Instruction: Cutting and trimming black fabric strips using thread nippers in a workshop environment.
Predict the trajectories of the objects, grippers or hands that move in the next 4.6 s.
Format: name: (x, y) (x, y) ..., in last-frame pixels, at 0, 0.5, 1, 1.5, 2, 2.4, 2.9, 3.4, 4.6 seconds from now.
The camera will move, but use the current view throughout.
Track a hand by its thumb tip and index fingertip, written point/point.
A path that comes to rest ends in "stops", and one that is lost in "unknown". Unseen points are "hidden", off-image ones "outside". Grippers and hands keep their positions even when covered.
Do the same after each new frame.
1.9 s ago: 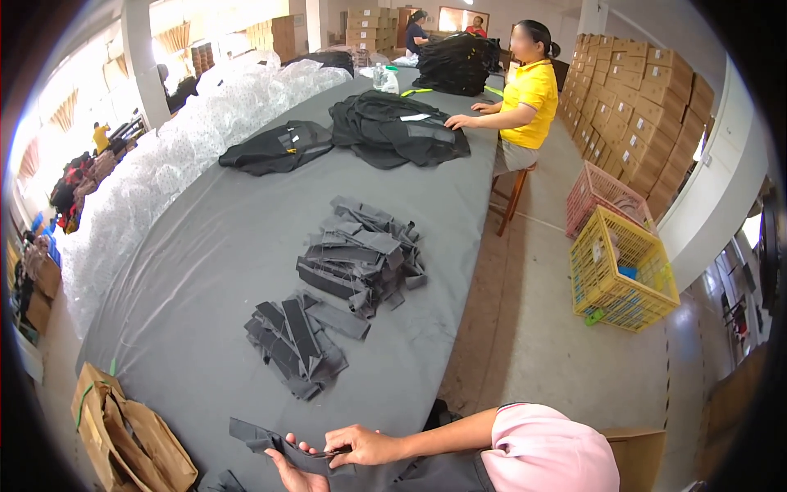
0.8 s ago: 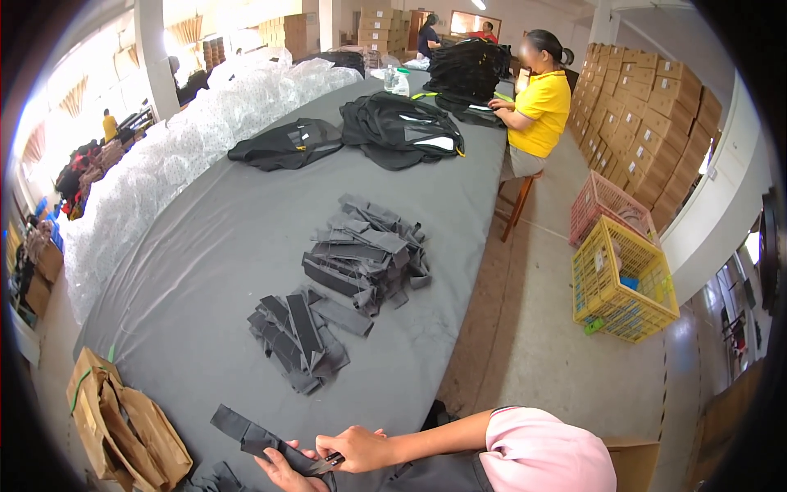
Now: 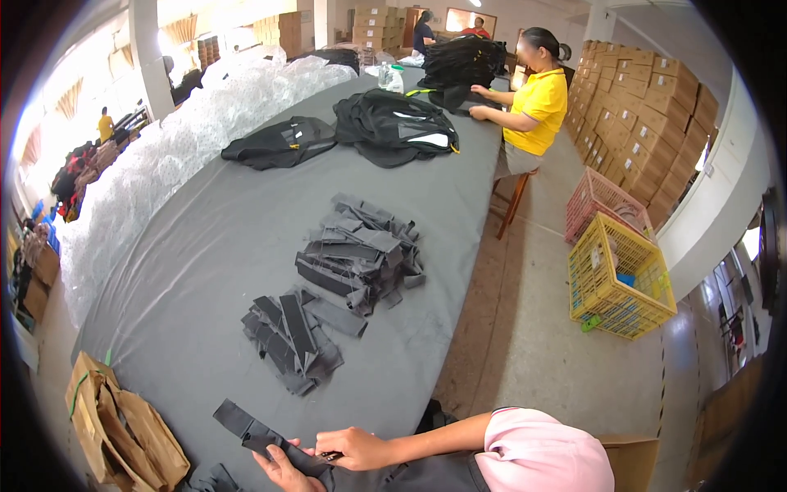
dark fabric strip: (273, 445) (275, 445) (283, 450) (287, 449) (292, 448) (293, 447) (295, 445) (299, 446) (311, 443)
black thread nippers: (327, 456) (343, 437) (338, 448) (338, 449) (334, 451) (333, 452) (334, 462) (342, 459) (354, 458)
left hand: (270, 444)/(266, 437) (260, 441)/(263, 435) (263, 442)/(267, 434) (264, 441)/(271, 435) (270, 440)/(278, 434) (271, 441)/(280, 433) (275, 443)/(283, 433) (278, 443)/(287, 432) (294, 446)/(298, 432)
right hand: (321, 460)/(321, 454) (344, 447)/(332, 433) (346, 453)/(328, 443) (344, 453)/(328, 444) (344, 454)/(327, 446) (345, 452)/(328, 445) (342, 463)/(332, 455) (354, 456)/(338, 453) (362, 460)/(346, 454)

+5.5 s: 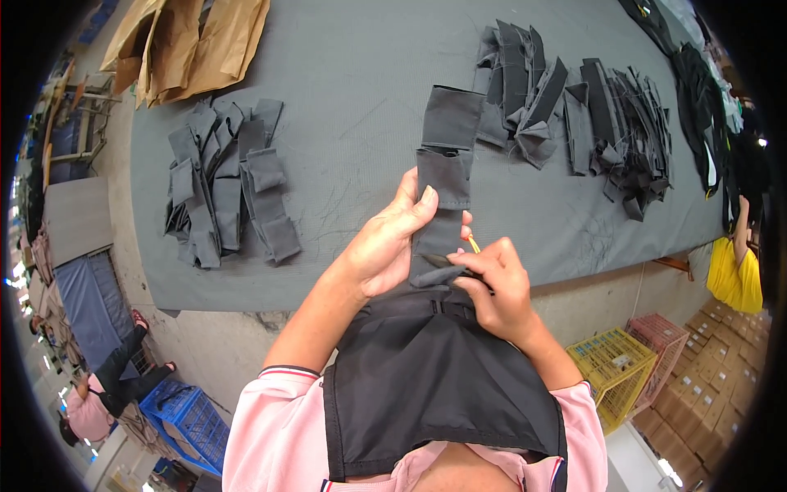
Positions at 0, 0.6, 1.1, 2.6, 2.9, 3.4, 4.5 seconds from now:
dark fabric strip: (443, 203) (441, 193) (450, 200) (425, 179) (435, 209) (457, 230) (423, 227)
black thread nippers: (449, 264) (447, 251) (507, 266) (494, 251) (466, 224) (478, 170) (489, 241)
left hand: (433, 187)/(444, 172) (424, 180)/(411, 166) (434, 180)/(444, 169) (406, 157)/(416, 151) (429, 200)/(426, 170) (463, 253)/(444, 239) (426, 237)/(427, 202)
right hand: (464, 278)/(461, 252) (442, 246)/(432, 230) (471, 269)/(476, 267) (467, 258)/(458, 243) (460, 216)/(448, 179) (453, 172)/(449, 178) (474, 241)/(486, 226)

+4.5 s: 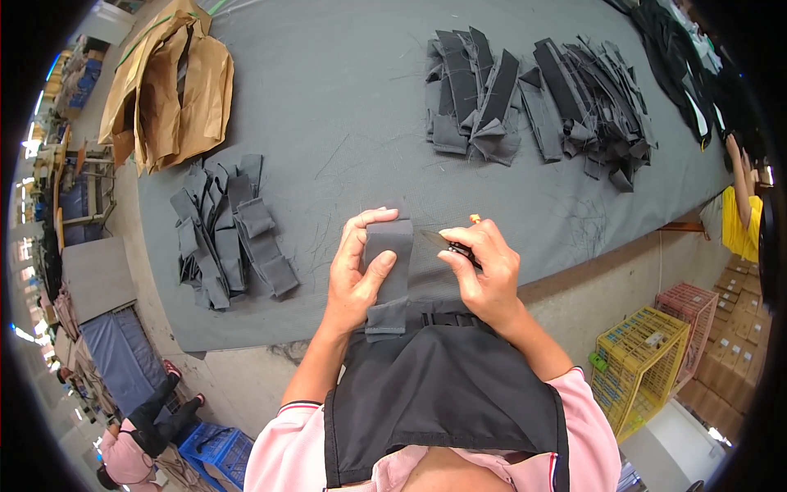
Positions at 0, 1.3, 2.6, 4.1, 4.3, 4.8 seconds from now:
dark fabric strip: (391, 246) (417, 254) (398, 199) (412, 230) stops
black thread nippers: (455, 247) (430, 239) hidden (466, 240) (456, 235) (460, 240)
left hand: (395, 255)/(392, 222) (410, 250)/(411, 227) (384, 208)/(402, 208) (416, 234)/(413, 228) stops
right hand: (442, 250)/(448, 234) (428, 245)/(431, 228) (443, 210)/(443, 189) (457, 247)/(470, 221) (453, 246)/(460, 221) (456, 246)/(462, 227)

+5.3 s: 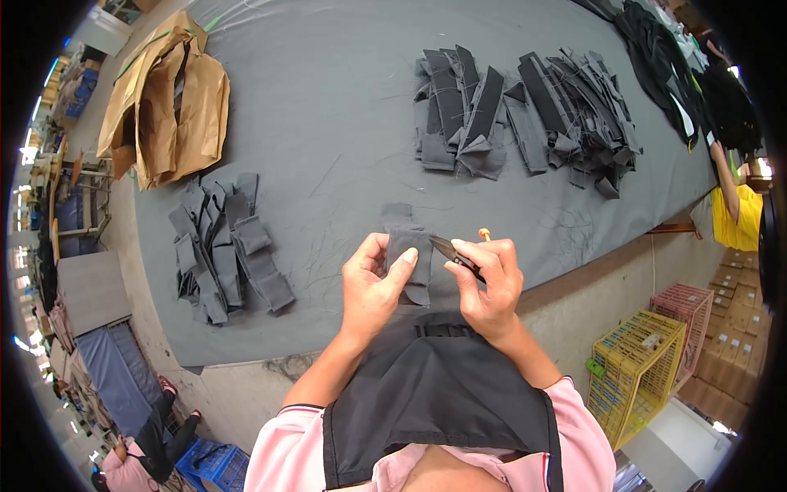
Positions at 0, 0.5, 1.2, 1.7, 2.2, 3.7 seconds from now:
dark fabric strip: (408, 244) (407, 249) (407, 251) (410, 245) (396, 247) (415, 270)
black thread nippers: (457, 256) (433, 250) (437, 252) (453, 257) (446, 229) (427, 287)
left hand: (414, 252)/(408, 249) (419, 255)/(414, 252) (419, 256)/(413, 254) (406, 236)/(388, 262) (393, 224)/(404, 226) (409, 243)/(420, 242)
right hand: (449, 261)/(456, 244) (439, 261)/(441, 242) (440, 257)/(446, 239) (432, 261)/(428, 231) (431, 237)/(441, 218) (437, 295)/(437, 282)

